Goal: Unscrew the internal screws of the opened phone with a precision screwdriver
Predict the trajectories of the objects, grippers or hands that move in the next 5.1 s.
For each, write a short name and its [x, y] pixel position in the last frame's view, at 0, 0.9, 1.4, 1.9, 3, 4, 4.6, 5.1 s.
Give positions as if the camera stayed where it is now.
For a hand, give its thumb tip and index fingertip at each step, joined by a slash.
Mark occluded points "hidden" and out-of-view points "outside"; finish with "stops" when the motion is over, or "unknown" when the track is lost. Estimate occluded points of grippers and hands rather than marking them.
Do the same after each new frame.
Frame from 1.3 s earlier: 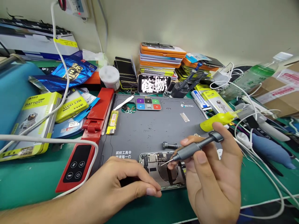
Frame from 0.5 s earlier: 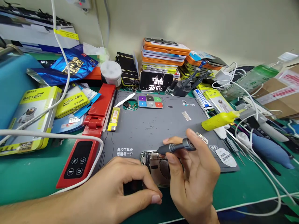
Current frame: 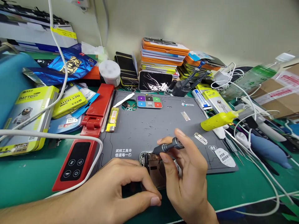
gray precision screwdriver: [167, 147] [163, 152] [165, 148] [169, 154] [169, 155] [197, 164] [196, 162] [195, 160]
left hand: [162, 196]/[160, 206] [162, 197]/[160, 205] [162, 200]/[160, 208] [162, 200]/[159, 208] [160, 186]/[165, 202] [154, 168]/[159, 174] stops
right hand: [162, 156]/[180, 134] [170, 162]/[173, 138] [160, 157]/[179, 134] [162, 163]/[182, 139] [166, 165]/[184, 141] [196, 166]/[221, 143] [198, 163]/[219, 139] [199, 162]/[216, 139]

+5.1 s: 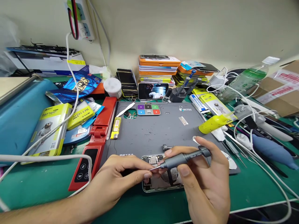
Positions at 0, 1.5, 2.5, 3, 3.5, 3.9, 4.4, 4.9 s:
gray precision screwdriver: [183, 159] [176, 157] [175, 157] [187, 152] [165, 159] [164, 158] [157, 160] [157, 163]
left hand: [151, 169]/[156, 174] [154, 181]/[161, 181] [154, 182]/[162, 180] [157, 194]/[166, 197] [157, 201]/[163, 208] [156, 200]/[163, 208] [155, 191]/[160, 209] [151, 172]/[143, 198]
right hand: [187, 161]/[197, 140] [182, 156]/[187, 133] [181, 155]/[185, 132] [190, 153]/[202, 130] [162, 166]/[170, 147] [161, 167]/[169, 147] [169, 169]/[165, 149] [169, 171]/[161, 152]

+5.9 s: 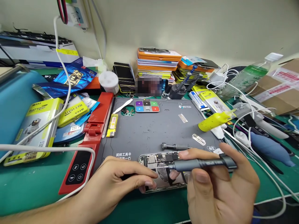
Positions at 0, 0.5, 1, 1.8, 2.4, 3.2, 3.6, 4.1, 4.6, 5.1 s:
gray precision screwdriver: [196, 164] [182, 166] [184, 164] [186, 161] [184, 162] [182, 162] stops
left hand: [155, 176]/[159, 182] [154, 178]/[161, 183] [153, 176]/[161, 178] [152, 181]/[167, 173] [154, 185]/[168, 176] [154, 190]/[167, 189] [154, 191]/[168, 188] [154, 190]/[169, 189] [154, 191]/[169, 188] [153, 190]/[166, 188]
right hand: [199, 167]/[226, 148] [185, 168]/[202, 145] [189, 166]/[206, 144] [193, 158]/[202, 138] [192, 157]/[199, 138] [189, 158]/[195, 140] [189, 157]/[194, 138] [188, 157]/[193, 139] [189, 155]/[192, 135] [187, 158]/[193, 138]

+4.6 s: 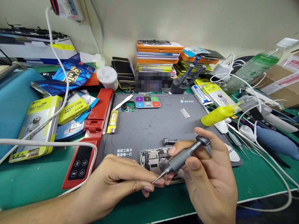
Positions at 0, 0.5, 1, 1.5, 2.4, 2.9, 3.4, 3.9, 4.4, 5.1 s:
gray precision screwdriver: [183, 157] [183, 158] [182, 157] [181, 156] [160, 161] [155, 160] [156, 160] [151, 163] [152, 162] [154, 165]
left hand: [155, 186]/[171, 183] [155, 185]/[168, 183] [156, 186]/[169, 184] [157, 186]/[169, 184] outside outside/[155, 223] outside/[156, 219] outside/[155, 222] [151, 205]/[140, 217] [148, 190]/[142, 202]
right hand: [192, 150]/[195, 130] [189, 153]/[196, 133] [189, 152]/[194, 131] [189, 148]/[191, 128] [157, 166]/[164, 151] [153, 165]/[156, 149] [154, 164]/[155, 149] [167, 169]/[156, 154] [168, 169]/[155, 152] [161, 170]/[156, 154]

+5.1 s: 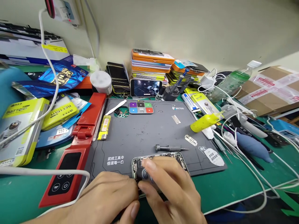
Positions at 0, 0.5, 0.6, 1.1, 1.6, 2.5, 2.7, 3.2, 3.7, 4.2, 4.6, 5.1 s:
gray precision screwdriver: [145, 173] [145, 172] [145, 171] [180, 172] [178, 170] [173, 168] [172, 167] [173, 169] [169, 168] [169, 167] [169, 167] [175, 168]
left hand: [138, 200]/[131, 214] [143, 196]/[143, 208] [146, 202]/[147, 209] [148, 200]/[154, 204] [144, 189]/[153, 198] [144, 194]/[155, 201] [144, 195]/[155, 202] [145, 201]/[160, 209] [146, 207]/[163, 207] [146, 206]/[166, 204] [147, 210]/[169, 204] [150, 207]/outside
right hand: [152, 177]/[147, 162] [154, 178]/[147, 163] [152, 178]/[146, 161] [184, 174]/[199, 142] [181, 172]/[198, 144] [180, 168]/[190, 141] [178, 166]/[186, 138] [175, 169]/[186, 139] [175, 164]/[181, 135] [175, 163]/[180, 135] [175, 163]/[179, 135] [169, 169]/[196, 148]

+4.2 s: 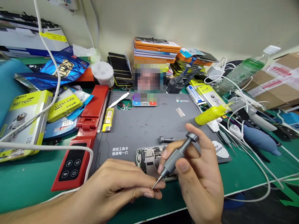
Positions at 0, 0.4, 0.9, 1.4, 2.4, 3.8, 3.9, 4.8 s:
gray precision screwdriver: [176, 157] [176, 157] [183, 158] [160, 143] [147, 145] [145, 150] stops
left hand: [152, 193]/[173, 191] [154, 196]/[176, 192] [156, 194]/[146, 215] [141, 196]/[120, 218] [145, 201]/[128, 223] [159, 209]/[152, 207] [159, 208]/[153, 208] [152, 192]/[154, 191]
right hand: [182, 153]/[188, 126] [182, 154]/[187, 126] [175, 159]/[207, 138] [152, 151]/[167, 128] [147, 154]/[151, 131] [154, 159]/[147, 137] [154, 159]/[146, 138] [152, 159]/[148, 134]

